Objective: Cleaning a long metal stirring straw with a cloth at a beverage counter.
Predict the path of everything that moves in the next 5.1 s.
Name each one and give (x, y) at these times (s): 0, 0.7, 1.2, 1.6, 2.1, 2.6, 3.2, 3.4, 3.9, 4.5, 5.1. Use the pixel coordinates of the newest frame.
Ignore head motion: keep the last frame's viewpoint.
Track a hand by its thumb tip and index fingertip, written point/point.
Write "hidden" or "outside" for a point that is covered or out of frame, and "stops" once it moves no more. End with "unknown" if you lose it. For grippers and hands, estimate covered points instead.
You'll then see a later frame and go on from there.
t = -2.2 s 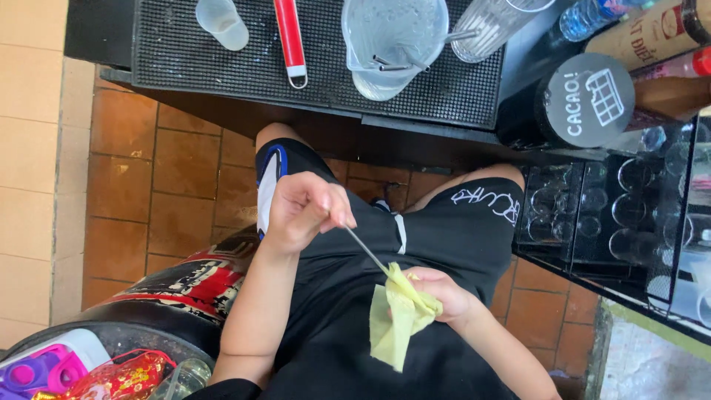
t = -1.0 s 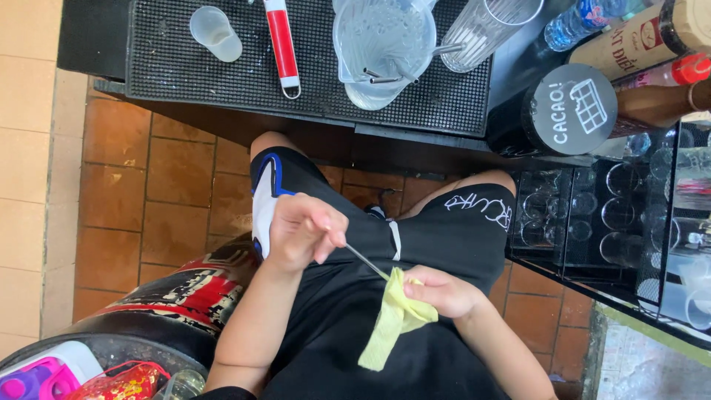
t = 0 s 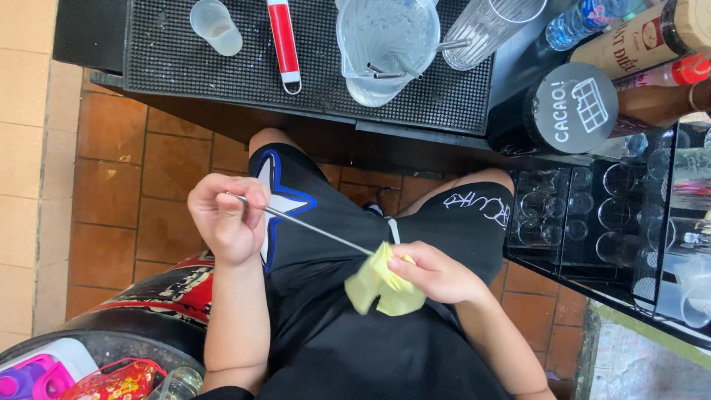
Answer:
yellow cloth: (383, 283) (374, 282) (375, 257) (392, 237) (384, 239) (383, 246) (394, 246) (394, 248) (410, 242) stops
dark metal straw: (311, 228) (344, 230) (367, 231) (368, 231) (353, 226) (382, 226) (395, 225) (374, 214) hidden hidden (521, 10)
left hand: (225, 204)/(245, 191) (307, 196)/(318, 191) (341, 214)/(339, 209) (340, 213)/(343, 208) (293, 199)/(310, 193) (372, 214)/(380, 209) (396, 230)/(388, 217) (359, 203)/(350, 187) (677, 47)/outside outside (577, 108)/(621, 67)
right hand: (388, 261)/(381, 276) (375, 258)/(370, 275) (383, 243)/(384, 250) (405, 230)/(387, 239) (410, 220)/(395, 231) (409, 230)/(389, 232) (413, 233)/(396, 234) (417, 237)/(400, 240) (441, 238)/(417, 238) (433, 244)/(410, 244) (442, 231)/(416, 224)

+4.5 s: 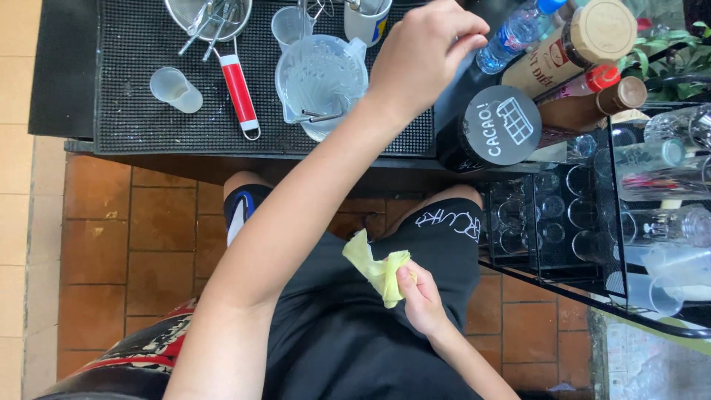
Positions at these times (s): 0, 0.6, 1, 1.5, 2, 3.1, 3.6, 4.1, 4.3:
yellow cloth: (378, 268) (386, 269) (384, 261) (378, 263) (357, 218) (412, 218) (418, 220) (405, 230) (403, 231)
bent silver metal straw: hidden hidden hidden (321, 108) (305, 156) (318, 127) (317, 116) (326, 117) (322, 123)
left hand: (485, 38)/(484, 32) (459, 142)/(475, 110) (318, 137)/(310, 116) (302, 117)/(292, 119) (278, 217)/(266, 218) (317, 142)/(310, 107) (308, 117)/(311, 109) (319, 118)/(320, 117) (322, 126)/(319, 116)
right hand: (401, 267)/(381, 270) (411, 254)/(388, 250) (404, 245)/(382, 241) (398, 245)/(375, 245) (378, 204)/(353, 202) (443, 212)/(419, 203) (448, 215)/(428, 204) (430, 223)/(409, 219) (427, 225)/(407, 219)

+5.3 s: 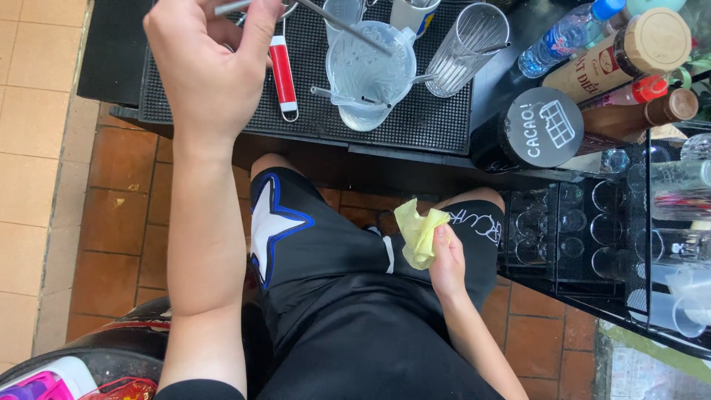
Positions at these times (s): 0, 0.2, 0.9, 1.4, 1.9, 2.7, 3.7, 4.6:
yellow cloth: (418, 233) (418, 236) (410, 244) (412, 248) (401, 244) (405, 249) (407, 251) (405, 255)
bent silver metal straw: (317, 10) (292, 28) (331, 89) (326, 81) (310, 59) (346, 19) (359, 23) (379, 34)
left hand: (271, 3)/(270, 1) (264, 24)/(261, 29) (290, 98)/(303, 83) (298, 75)/(300, 78) (276, 63)/(272, 67) (330, 35)/(334, 21) (363, 40)/(349, 45) (367, 53)/(363, 49)
right hand: (441, 228)/(422, 228) (438, 229)/(420, 226) (429, 232)/(409, 227) (433, 234)/(413, 228) (423, 230)/(400, 226) (430, 229)/(406, 225) (431, 232)/(410, 228) (426, 236)/(405, 234)

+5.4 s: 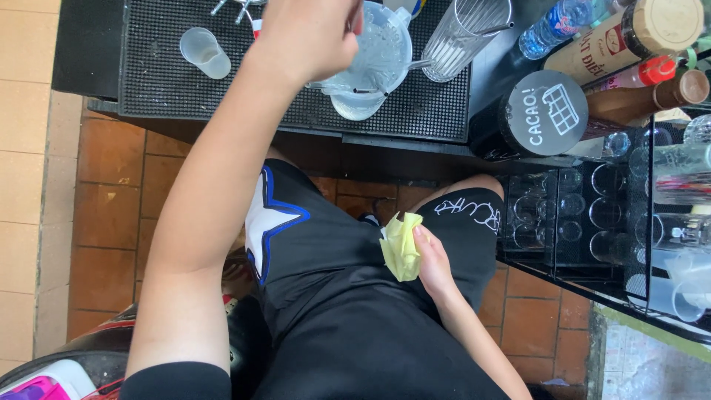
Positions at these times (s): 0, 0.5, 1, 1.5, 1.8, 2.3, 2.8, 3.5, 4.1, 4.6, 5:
yellow cloth: (401, 246) (398, 246) (394, 246) (395, 247) (393, 237) (401, 193) (388, 167) (407, 192) (428, 179) (428, 199) (458, 192)
bent silver metal straw: (359, 17) (355, 23) (340, 20) (314, 88) (282, 75) (316, 125) (375, 192) (380, 226) (371, 224) (417, 207) (428, 217)
left hand: (344, 34)/(348, 33) (341, 41)/(345, 42) (325, 15)/(330, 9) (315, 69)/(328, 69) (301, 66)/(304, 63) (321, 129)/(310, 129) (371, 199)/(366, 199) (390, 230)/(379, 227) (372, 229)/(357, 231) (368, 237)/(365, 222) (368, 245)/(359, 240)
right hand: (419, 228)/(399, 226) (414, 230)/(394, 231) (408, 232)/(387, 235) (410, 231)/(390, 231) (419, 220)/(395, 215) (446, 178)/(415, 160) (427, 164)/(396, 142) (428, 164)/(417, 169) (464, 169)/(436, 152) (459, 187)/(440, 184) (488, 176)/(479, 182)

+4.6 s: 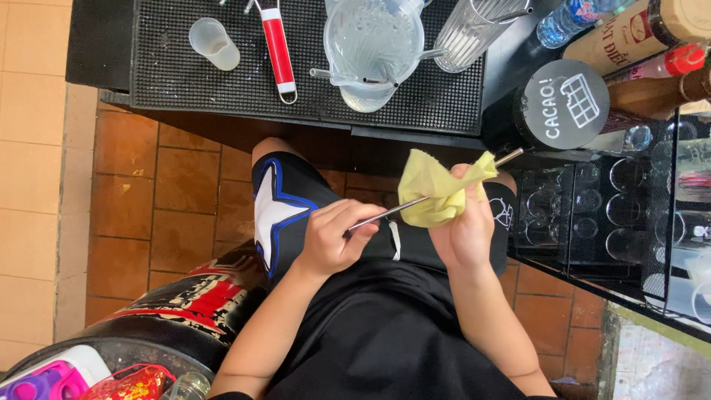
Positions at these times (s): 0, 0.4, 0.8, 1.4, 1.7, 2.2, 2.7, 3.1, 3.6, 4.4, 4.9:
yellow cloth: (442, 189) (473, 182) (438, 190) (436, 179) (460, 171) (402, 196) (421, 202) (549, 182) (460, 225) (488, 213) (408, 208)
bent silver metal straw: (431, 197) (442, 206) (441, 198) (422, 186) (444, 193) (433, 191) (434, 196) (426, 219) (443, 225) (451, 227) (479, 210)
left hand: (381, 226)/(379, 211) (381, 235)/(372, 229) (394, 227)/(389, 214) (355, 209)/(365, 229) (368, 221)/(375, 227) (375, 218)/(380, 216) (380, 226)/(383, 221) (370, 234)/(375, 225) (379, 236)/(381, 234) (394, 236)/(397, 229) (400, 237)/(402, 231)
right hand: (474, 176)/(454, 174) (505, 165)/(495, 171) (475, 181)/(454, 176) (478, 169)/(452, 149) (500, 166)/(477, 144) (416, 206)/(392, 208) (444, 199)/(424, 197) (581, 168)/(563, 159) (487, 217)/(469, 239) (520, 219)/(497, 214) (429, 222)/(409, 223)

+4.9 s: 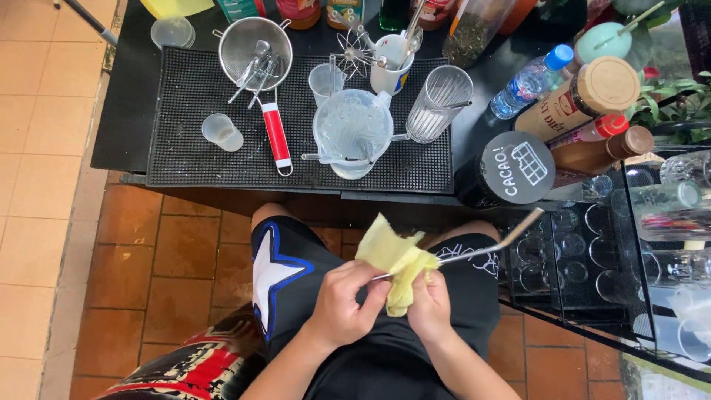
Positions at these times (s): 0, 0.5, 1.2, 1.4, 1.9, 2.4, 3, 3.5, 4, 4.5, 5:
yellow cloth: (397, 261) (396, 259) (468, 246) (466, 249) (467, 254) (457, 249) (449, 246) (510, 225) (393, 276) (392, 252) (451, 216)
bent silver metal straw: (454, 258) (456, 238) (412, 270) (414, 275) (414, 274) (411, 275) (403, 270) (410, 272) (434, 256) (425, 233) (424, 258)
left hand: (385, 283)/(386, 277) (390, 286)/(390, 279) (337, 293)/(327, 304) (337, 294)/(327, 307) (344, 287)/(332, 301) (346, 298)/(337, 310) (339, 292)/(327, 313) (306, 297)/(315, 317) (371, 301)/(369, 299) (381, 287)/(370, 299) (393, 304)/(376, 312)
right hand: (416, 273)/(399, 275) (420, 268)/(399, 266) (486, 243)/(464, 219) (482, 247)/(458, 224) (483, 256)/(465, 231) (472, 258)/(462, 227) (468, 256)/(457, 230) (524, 232)/(516, 212) (390, 296)/(397, 259) (418, 252)/(396, 236) (477, 213)/(451, 194)

